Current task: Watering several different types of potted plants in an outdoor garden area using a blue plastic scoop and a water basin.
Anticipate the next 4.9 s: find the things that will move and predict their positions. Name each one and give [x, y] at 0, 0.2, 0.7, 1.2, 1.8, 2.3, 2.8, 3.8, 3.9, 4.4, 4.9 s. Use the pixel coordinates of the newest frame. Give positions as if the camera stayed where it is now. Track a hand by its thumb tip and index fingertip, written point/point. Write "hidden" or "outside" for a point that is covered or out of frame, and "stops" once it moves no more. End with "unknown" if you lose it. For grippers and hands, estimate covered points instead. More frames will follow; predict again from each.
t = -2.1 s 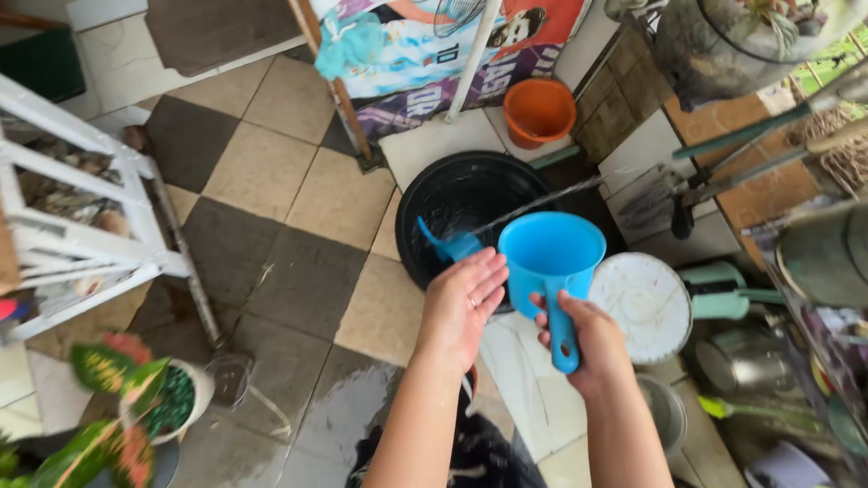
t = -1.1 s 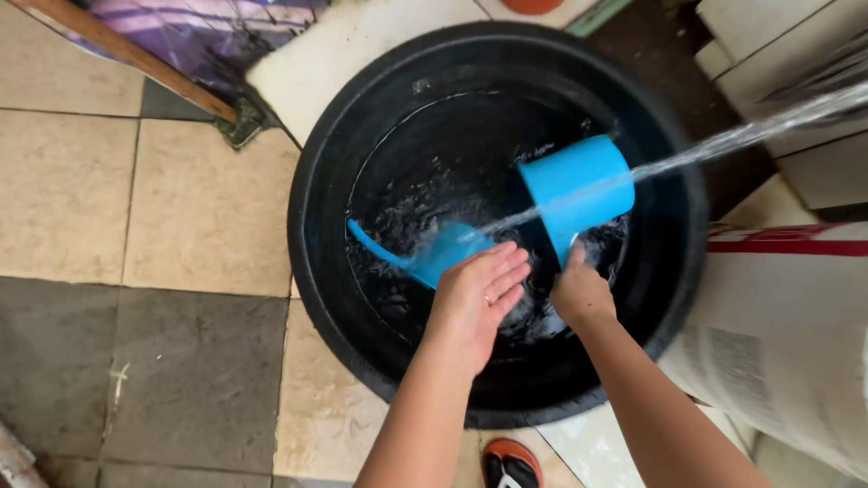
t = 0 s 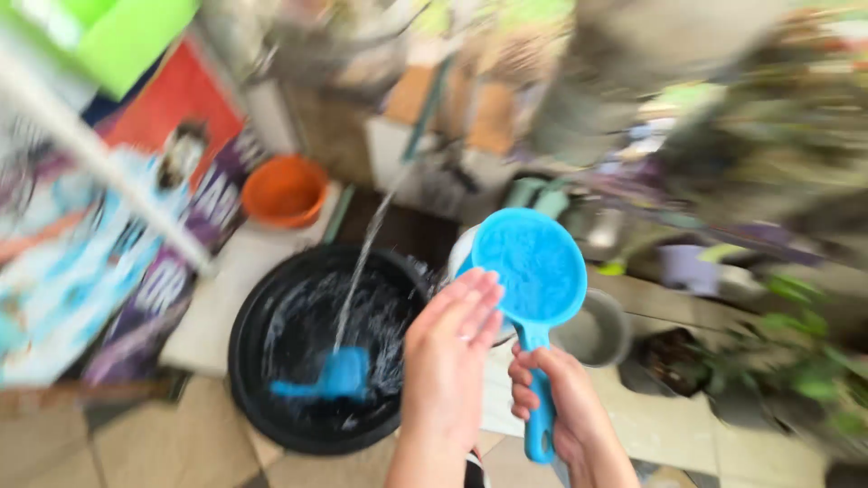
blue plastic scoop: [529, 282] [715, 345] outside hidden hidden hidden hidden hidden hidden hidden hidden
left hand: [466, 296]/[481, 274] [584, 312]/[586, 283] outside unknown
right hand: [525, 358]/[515, 354] [713, 449]/[687, 430] outside unknown

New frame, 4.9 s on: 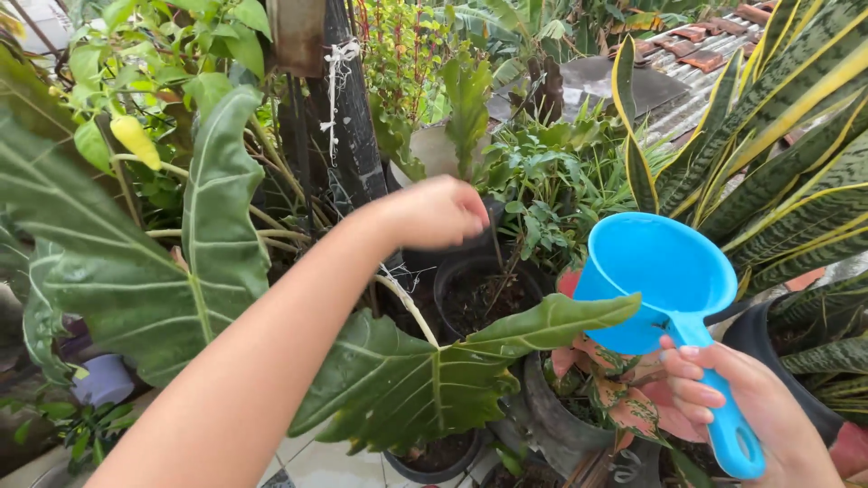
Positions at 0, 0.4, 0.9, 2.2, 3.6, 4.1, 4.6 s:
blue plastic scoop: [656, 287] [636, 301] [565, 288] [489, 28] [614, 45] [595, 33] [607, 20]
large green elephant-ear leaf: [437, 369] [394, 434] [307, 422] hidden hidden hidden hidden
left hand: [474, 230]/[482, 229] [380, 388]/[375, 383] [373, 332]/[343, 338] [448, 79]/[451, 88] [529, 119]/[532, 111] [526, 99]/[529, 94] [544, 87]/[552, 84]
right hand: [688, 353]/[664, 350] [673, 366]/[649, 363] [616, 349]/[594, 345] [490, 53]/[489, 59] [625, 83]/[627, 95] [601, 76]/[603, 87] [611, 61]/[614, 73]

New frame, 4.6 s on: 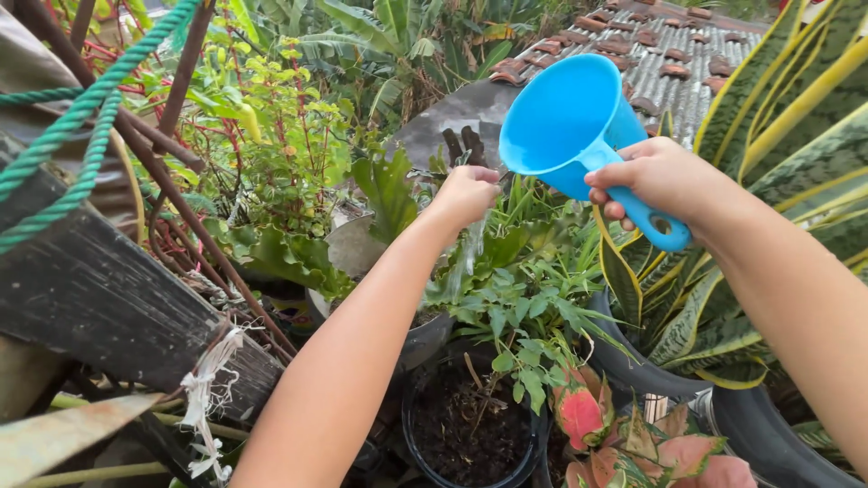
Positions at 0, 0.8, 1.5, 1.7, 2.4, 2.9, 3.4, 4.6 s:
blue plastic scoop: [572, 131] [557, 135] [527, 144] [495, 154] [364, 147] [428, 107] [460, 97] [514, 249]
left hand: [495, 191]/[499, 180] [491, 210]/[497, 201] [463, 188]/[469, 207] [399, 184]/[407, 193] [303, 198]/[309, 200] [344, 161]/[349, 157] [383, 157]/[384, 148] [429, 247]/[447, 248]
right hand: [590, 180]/[595, 192] [569, 197]/[572, 206] [552, 186]/[553, 198] [524, 186]/[521, 197] [384, 189]/[385, 197] [417, 146]/[420, 149] [453, 145]/[461, 149] [556, 315]/[542, 305]

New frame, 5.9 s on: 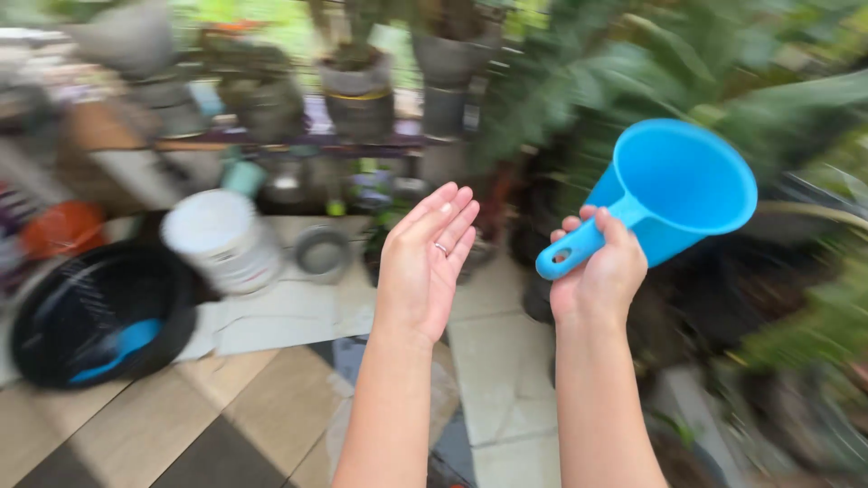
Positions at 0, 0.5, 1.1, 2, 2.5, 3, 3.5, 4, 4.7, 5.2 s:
blue plastic scoop: [671, 194] [188, 212] outside [56, 270] [133, 275] [137, 291] [123, 263] [112, 188] [250, 206] outside
left hand: [444, 205]/[454, 183] outside outside outside [73, 330]/[76, 325] [71, 322]/[76, 317] [27, 266]/[43, 262] [1, 203]/[32, 197] [127, 120]/[188, 122] [495, 333]/[559, 349]
right hand: [606, 213]/[599, 211] [159, 250]/[157, 251] outside [72, 286]/[77, 290] [159, 299]/[157, 286] [153, 302]/[159, 303] [142, 281]/[146, 284] [105, 229]/[110, 234] [213, 273]/[219, 273] outside

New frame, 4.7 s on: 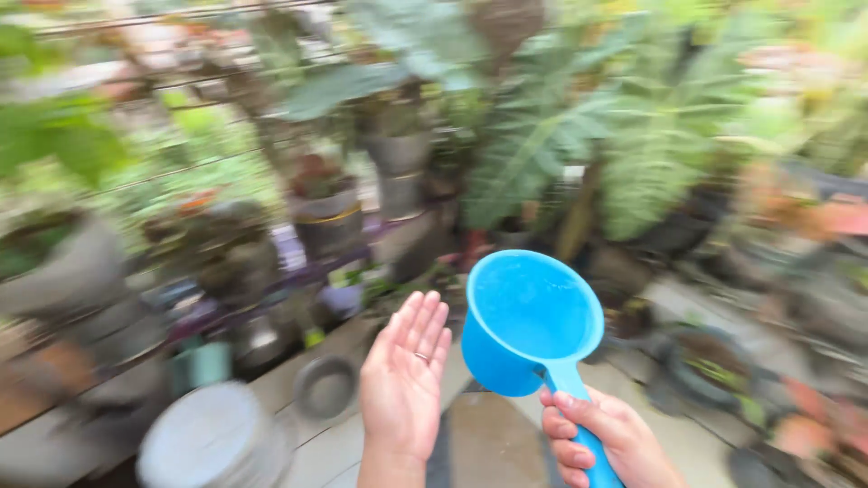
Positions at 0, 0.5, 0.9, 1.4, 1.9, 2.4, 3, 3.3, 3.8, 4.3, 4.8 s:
blue plastic scoop: [530, 328] outside outside outside outside outside [856, 9] [835, 14] [842, 28] [844, 35] [834, 43]
left hand: [391, 319]/[420, 293] [818, 281]/[827, 272] outside outside outside outside/[854, 2] [783, 31]/[779, 33] [765, 47]/[764, 51] [760, 63]/[760, 64] [755, 69]/[751, 71] [673, 115]/[667, 116]
right hand: [568, 399]/[549, 402] outside outside outside outside outside [860, 33]/[860, 38] [843, 31]/[836, 36] [834, 48]/[837, 50] [848, 49]/[841, 55] [845, 58]/[835, 65]

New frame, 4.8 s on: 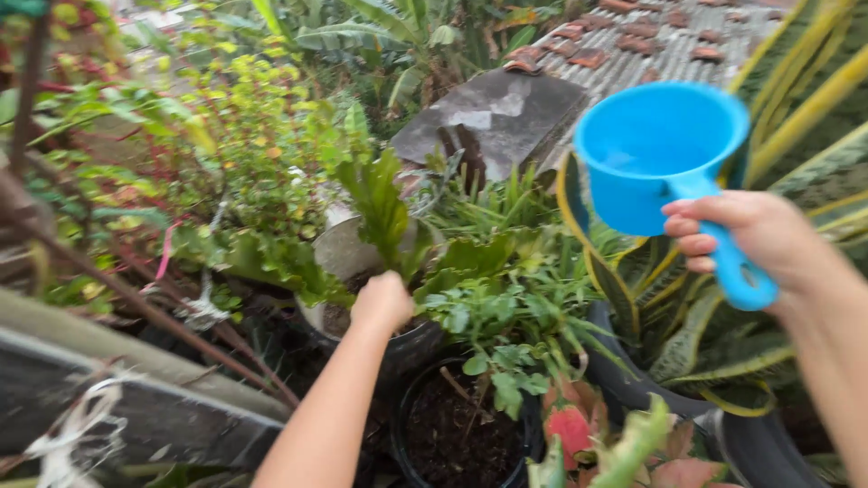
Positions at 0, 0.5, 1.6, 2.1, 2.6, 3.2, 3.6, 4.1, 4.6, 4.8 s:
blue plastic scoop: [660, 160] [576, 113] hidden [394, 161] [385, 147] [374, 129] [391, 118] [408, 107] [486, 117] [540, 112]
left hand: [402, 296]/[396, 291] [376, 333]/[378, 334] [374, 335]/[380, 332] [375, 333]/[380, 313] [377, 338]/[379, 305] [373, 343]/[379, 282] [372, 346]/[380, 281] [377, 356]/[376, 282] [381, 350]/[377, 281] [437, 252]/[417, 237]
right hand: [687, 207]/[669, 214] [622, 150]/[605, 157] unknown

